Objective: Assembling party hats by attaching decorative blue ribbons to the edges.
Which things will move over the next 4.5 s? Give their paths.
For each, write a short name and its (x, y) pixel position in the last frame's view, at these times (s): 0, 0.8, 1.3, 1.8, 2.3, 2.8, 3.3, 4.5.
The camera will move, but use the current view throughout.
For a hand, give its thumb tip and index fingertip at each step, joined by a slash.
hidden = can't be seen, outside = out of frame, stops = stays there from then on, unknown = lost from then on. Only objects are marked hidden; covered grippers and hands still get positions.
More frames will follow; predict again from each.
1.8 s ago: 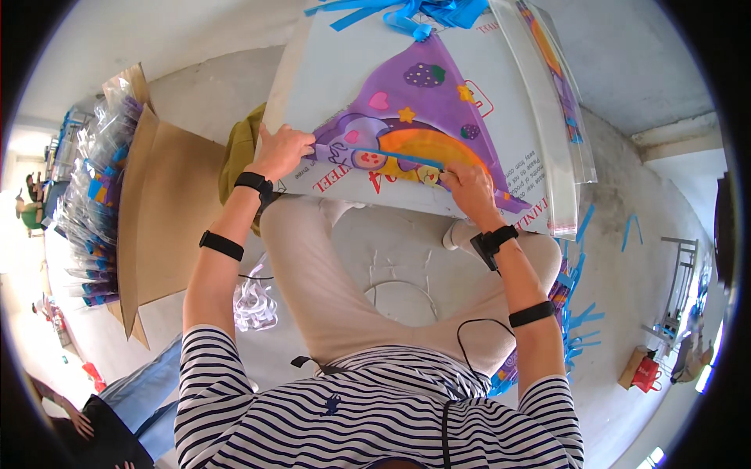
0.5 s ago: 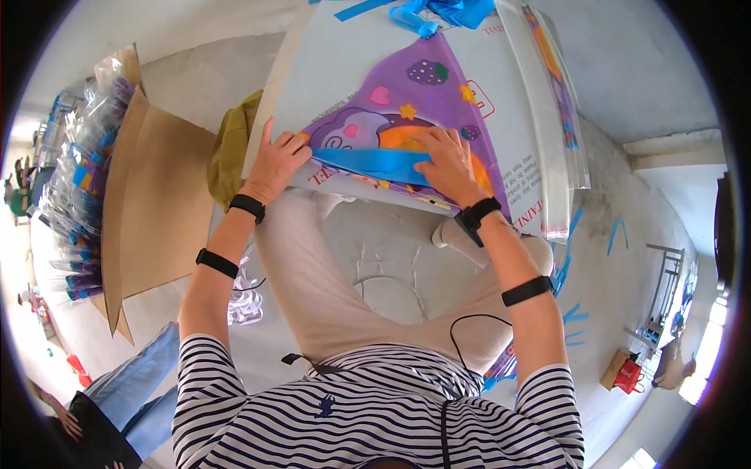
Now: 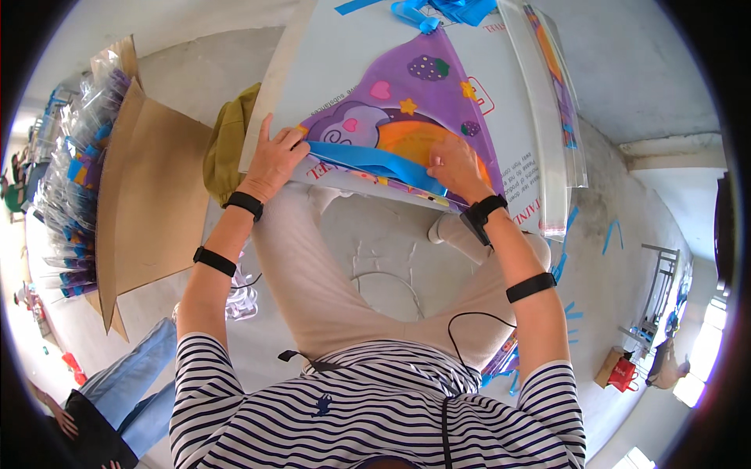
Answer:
left hand: (297, 150)/(302, 150) (297, 150)/(302, 151) (298, 148)/(303, 149) (299, 150)/(298, 147) (300, 140)/(300, 138) (301, 141)/(300, 131) (301, 134)/(300, 134) (360, 196)/(364, 151)
right hand: (429, 172)/(435, 164) (433, 178)/(437, 167) (424, 188)/(418, 181) (425, 187)/(426, 182) (425, 170)/(433, 169) (425, 167)/(437, 167) (426, 169)/(439, 165) (426, 163)/(436, 161)

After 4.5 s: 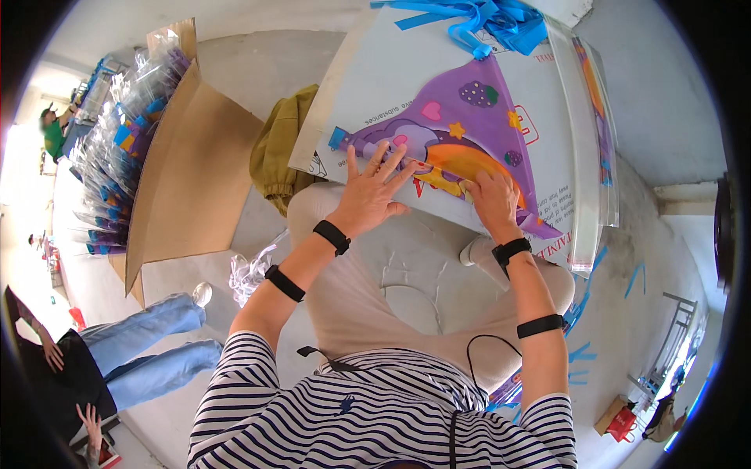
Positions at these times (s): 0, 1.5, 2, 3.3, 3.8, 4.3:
left hand: (403, 207)/(412, 164) (408, 212)/(409, 159) (409, 210)/(412, 159) (383, 196)/(390, 149) (375, 187)/(383, 145) (370, 170)/(385, 146)
right hand: (469, 184)/(479, 184) (494, 200)/(506, 204) (441, 200)/(455, 168) (406, 215)/(419, 166) (476, 238)/(496, 205) (512, 233)/(514, 215)

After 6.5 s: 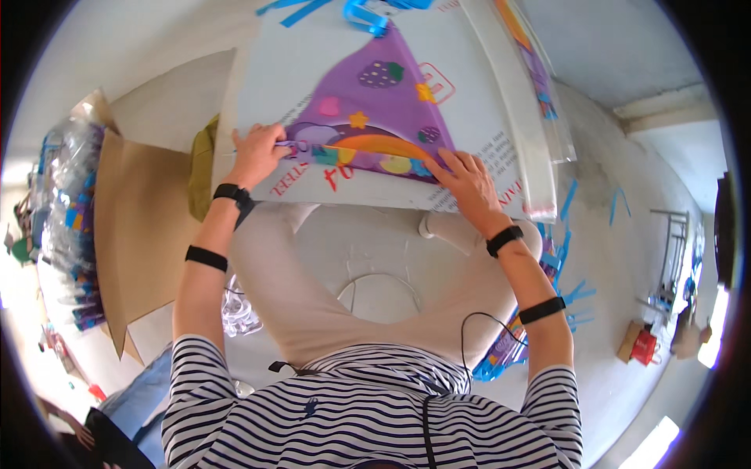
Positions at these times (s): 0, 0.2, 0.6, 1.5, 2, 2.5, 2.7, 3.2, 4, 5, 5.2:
left hand: (285, 151)/(277, 144) (282, 148)/(267, 149) (268, 145)/(262, 145) (380, 218)/(383, 158) (386, 214)/(383, 154) (387, 205)/(385, 153) (382, 209)/(382, 153) (383, 211)/(381, 154) (387, 208)/(382, 152) (388, 221)/(384, 165) (380, 233)/(371, 183)
right hand: (450, 178)/(430, 157) (453, 181)/(427, 159) (453, 183)/(423, 162) (447, 183)/(421, 163) (423, 186)/(414, 155) (405, 195)/(401, 156) (398, 197)/(397, 157) (392, 200)/(394, 159) (395, 197)/(396, 157) (407, 166)/(406, 154) (404, 165)/(399, 159)

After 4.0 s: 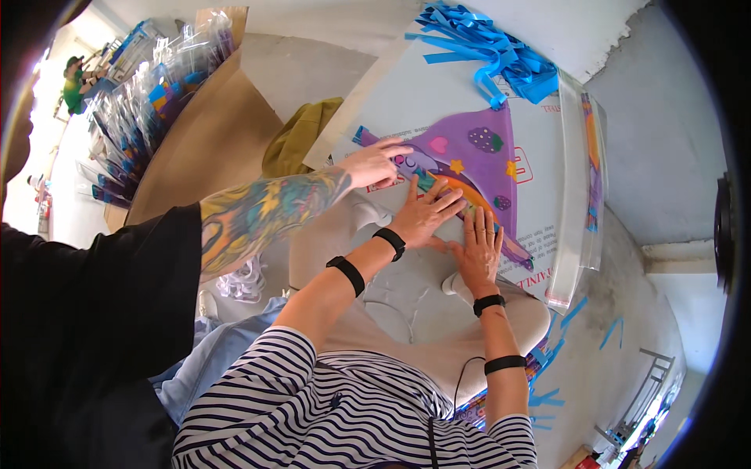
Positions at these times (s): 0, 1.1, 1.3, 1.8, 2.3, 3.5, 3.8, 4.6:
left hand: (442, 249)/(463, 202) (442, 259)/(463, 212) (433, 264)/(450, 220) (433, 259)/(449, 215) (435, 257)/(446, 210) (425, 267)/(432, 233) stops
right hand: (452, 243)/(470, 212) (473, 223)/(478, 213) (473, 221)/(473, 214) (467, 236)/(468, 212) (480, 229)/(486, 209) (524, 207)/(529, 203) (466, 232)/(463, 222) (459, 238)/(457, 225)

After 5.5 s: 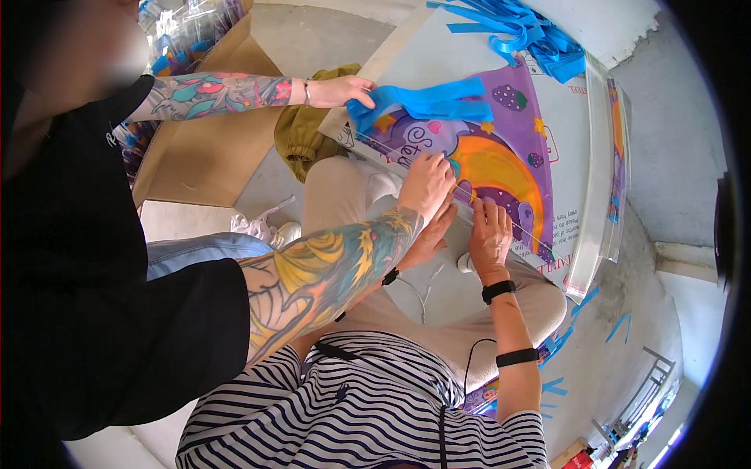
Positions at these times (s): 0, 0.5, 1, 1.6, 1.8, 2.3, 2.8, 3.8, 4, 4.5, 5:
purple triangular cartoon-printed sheet: (481, 150) (481, 150) (481, 150) (481, 150) (481, 150) (481, 150) (481, 150) (458, 148) (456, 142) (456, 135) (459, 143)
left hand: (444, 244)/(456, 207) (442, 244)/(456, 210) (434, 245)/(447, 208) (394, 245)/(395, 215) (402, 254)/(405, 225) (405, 262)/(412, 235) (396, 269)/(402, 239) (428, 240)/(447, 197) (437, 241)/(460, 198) (438, 244)/(457, 199) (437, 234)/(459, 193)
right hand: (480, 218)/(479, 198) (481, 219)/(482, 199) (490, 213)/(489, 185) (503, 224)/(517, 208) (502, 239)/(512, 228) (499, 258)/(505, 250) (486, 252)/(490, 248) (508, 228)/(504, 228) stops

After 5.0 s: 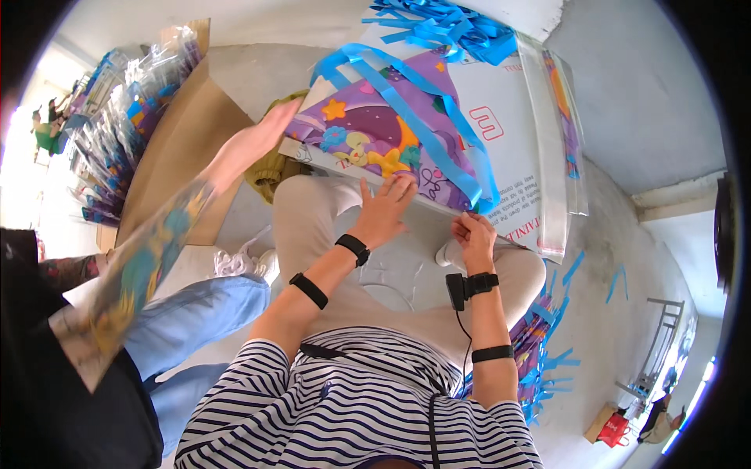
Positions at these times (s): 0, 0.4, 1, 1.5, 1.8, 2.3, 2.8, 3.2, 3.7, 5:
purple triangular cartoon-printed sheet: (387, 131) (389, 131) (387, 130) (391, 129) (389, 124) (388, 126) (391, 127) (418, 135) (421, 129) (433, 140)
long blue ribbon strips: (427, 138) (427, 138) (427, 138) (427, 138) (427, 138) (427, 138) (428, 125) (482, 144) (453, 134) (392, 147)
left hand: (403, 229)/(414, 186) (405, 230)/(417, 187) (406, 232)/(415, 188) (408, 229)/(417, 187) (412, 225)/(421, 190) (408, 229)/(419, 187) (405, 231)/(418, 192) (431, 238)/(444, 197) (491, 204)/(492, 177) (246, 81)/(250, 94)
right hand: (465, 212)/(464, 214) (467, 214)/(466, 215) (465, 216)/(466, 216) (452, 206)/(452, 204) (286, 168)/(311, 126) (458, 194)/(484, 160) (508, 185)/(510, 181) (580, 167)/(577, 157) (471, 159)/(466, 118) (513, 225)/(519, 218)

